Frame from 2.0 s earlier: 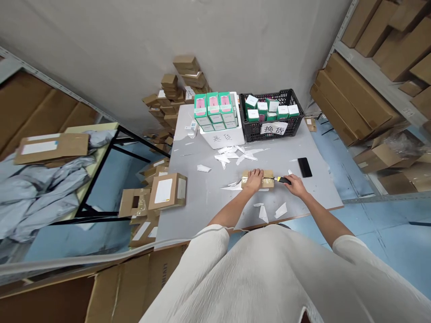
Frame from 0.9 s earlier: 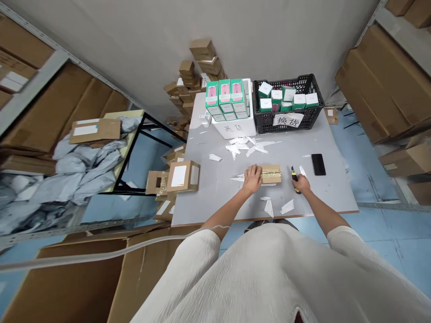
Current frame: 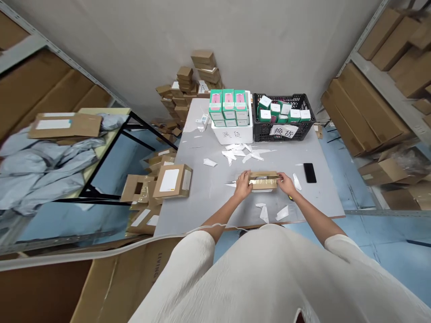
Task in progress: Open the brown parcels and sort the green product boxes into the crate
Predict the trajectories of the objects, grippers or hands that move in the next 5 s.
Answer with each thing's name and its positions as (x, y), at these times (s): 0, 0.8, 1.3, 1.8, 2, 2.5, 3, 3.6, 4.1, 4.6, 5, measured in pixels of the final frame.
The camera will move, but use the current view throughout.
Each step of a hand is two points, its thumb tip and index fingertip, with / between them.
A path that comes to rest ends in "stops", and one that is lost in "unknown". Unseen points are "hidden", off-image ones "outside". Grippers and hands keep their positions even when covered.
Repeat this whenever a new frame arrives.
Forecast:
left hand: (250, 184)/(250, 170) (248, 183)/(249, 185) (250, 192)/(261, 186) (250, 193)/(249, 174) (252, 192)/(251, 170) (253, 193)/(250, 171) stops
right hand: (278, 180)/(276, 175) (275, 173)/(271, 169) (267, 182)/(269, 169) (273, 179)/(272, 168) (280, 179)/(279, 166) (284, 182)/(282, 173) (252, 182)/(249, 180) (256, 186)/(255, 180) (256, 191)/(251, 180) (255, 188)/(253, 179) (256, 189)/(255, 179)

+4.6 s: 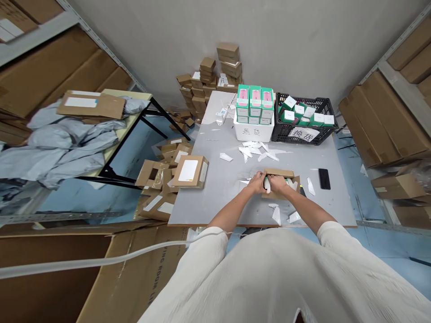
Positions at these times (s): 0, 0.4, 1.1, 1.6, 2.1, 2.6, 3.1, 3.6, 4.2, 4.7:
taped brown cardboard parcel: (278, 182) (279, 184) (278, 185) (278, 183) (277, 183) (277, 182) (278, 181) (274, 179) (270, 177) (248, 164)
green and white product box: (272, 183) (273, 183) (280, 172) (290, 158) (305, 159) (296, 168) (299, 167) (297, 169) stops
right hand: (271, 187)/(269, 179) (272, 189)/(272, 179) (281, 177)/(285, 164) (292, 162)/(299, 151) (306, 160)/(316, 154) (296, 172)/(305, 164) (287, 173)/(289, 161) (286, 184)/(288, 174) (278, 183)/(280, 177) (259, 172)/(260, 166)

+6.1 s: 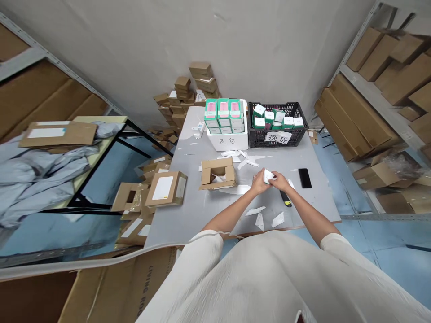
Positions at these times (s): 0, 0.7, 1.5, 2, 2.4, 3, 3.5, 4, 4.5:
green and white product box: (268, 178) (259, 186) (261, 186) (261, 187) (261, 188) (260, 188) (258, 188) (260, 189) (258, 192)
pale blue bottle with metal cap: hidden hidden hidden (261, 187) (261, 187) (261, 186) (259, 185) (262, 174) (260, 168)
right hand: (270, 180)/(269, 173) (262, 190)/(261, 179) (266, 175)/(267, 173) (268, 184)/(263, 175) (267, 185)/(263, 183) (262, 189)/(263, 186) (261, 188)/(262, 182) (268, 170)/(272, 163) (264, 161)/(270, 153)

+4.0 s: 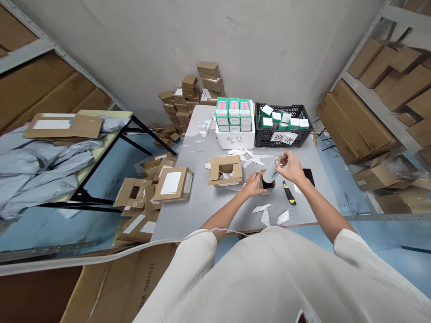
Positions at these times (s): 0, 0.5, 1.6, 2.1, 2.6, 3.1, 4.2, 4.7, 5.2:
pale blue bottle with metal cap: (273, 170) (269, 164) (270, 163) (269, 166) (267, 168) (266, 168) (270, 167) (270, 174) (269, 179)
left hand: (266, 191)/(265, 176) (272, 177)/(267, 166) (268, 167)/(265, 159) (270, 169)/(266, 162) unknown
right hand: (278, 166)/(282, 159) (274, 158)/(279, 151) (274, 166)/(274, 163) (273, 166)/(277, 168) (271, 167)/(275, 167) (272, 166)/(271, 166) (269, 172)/(270, 153) (270, 175)/(271, 161) (268, 182)/(268, 168)

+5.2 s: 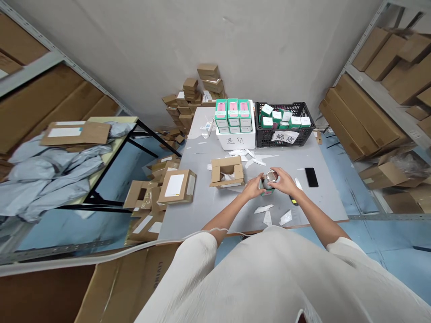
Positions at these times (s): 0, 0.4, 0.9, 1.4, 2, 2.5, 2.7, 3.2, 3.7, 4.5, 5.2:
green and white product box: (267, 187) (266, 186) (267, 184) (267, 186) (268, 185) (268, 185) (266, 186) (266, 188) (274, 171) (294, 119) (291, 112)
left hand: (265, 191)/(264, 173) (265, 191)/(264, 174) (261, 184)/(260, 178) (262, 184)/(262, 182) (265, 190)/(265, 182) (266, 193)/(265, 183) (264, 193)/(263, 183) (262, 195)/(264, 185) (270, 179)/(272, 166) (275, 172)/(277, 162) (272, 170)/(275, 164)
right hand: (269, 183)/(269, 169) (267, 188)/(265, 179) (275, 179)/(274, 176) (276, 184)/(272, 180) (272, 187)/(271, 183) (274, 191)/(270, 184) (272, 192)/(269, 185) (270, 195)/(268, 181) (278, 178)/(277, 166) (295, 131)/(299, 119) (292, 124)/(295, 112)

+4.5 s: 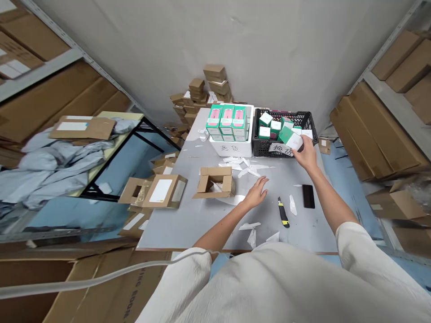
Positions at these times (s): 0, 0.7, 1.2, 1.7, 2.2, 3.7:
green and white product box: (290, 137) (289, 127) (287, 121) (278, 123) stops
left hand: (266, 191)/(270, 180) (264, 188)/(269, 181) (262, 189)/(267, 183) (259, 189)/(264, 182) (257, 191)/(262, 184) (202, 193)/(203, 184)
right hand: (292, 149)/(298, 136) (291, 139)/(295, 126) (286, 131)/(293, 117) (279, 128)/(282, 118) (276, 154)/(274, 147) (228, 187)/(232, 185)

